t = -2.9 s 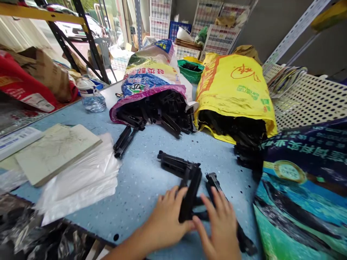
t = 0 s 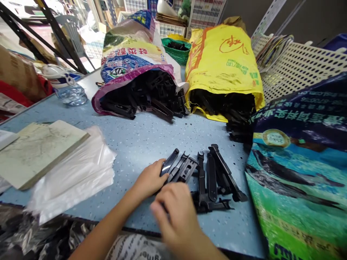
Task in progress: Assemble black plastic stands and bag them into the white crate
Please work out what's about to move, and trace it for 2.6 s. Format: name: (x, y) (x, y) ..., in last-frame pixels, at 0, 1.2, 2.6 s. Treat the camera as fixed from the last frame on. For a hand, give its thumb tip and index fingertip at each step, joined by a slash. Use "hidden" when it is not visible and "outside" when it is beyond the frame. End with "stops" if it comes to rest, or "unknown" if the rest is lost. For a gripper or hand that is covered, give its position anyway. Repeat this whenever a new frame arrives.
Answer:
black plastic stand: (169, 163) (150, 183) (118, 183)
left hand: (166, 172)/(167, 161) (152, 191)/(155, 180) (113, 174)/(130, 162)
right hand: (160, 203)/(161, 191) (160, 175)/(156, 170) (153, 201)/(152, 210)

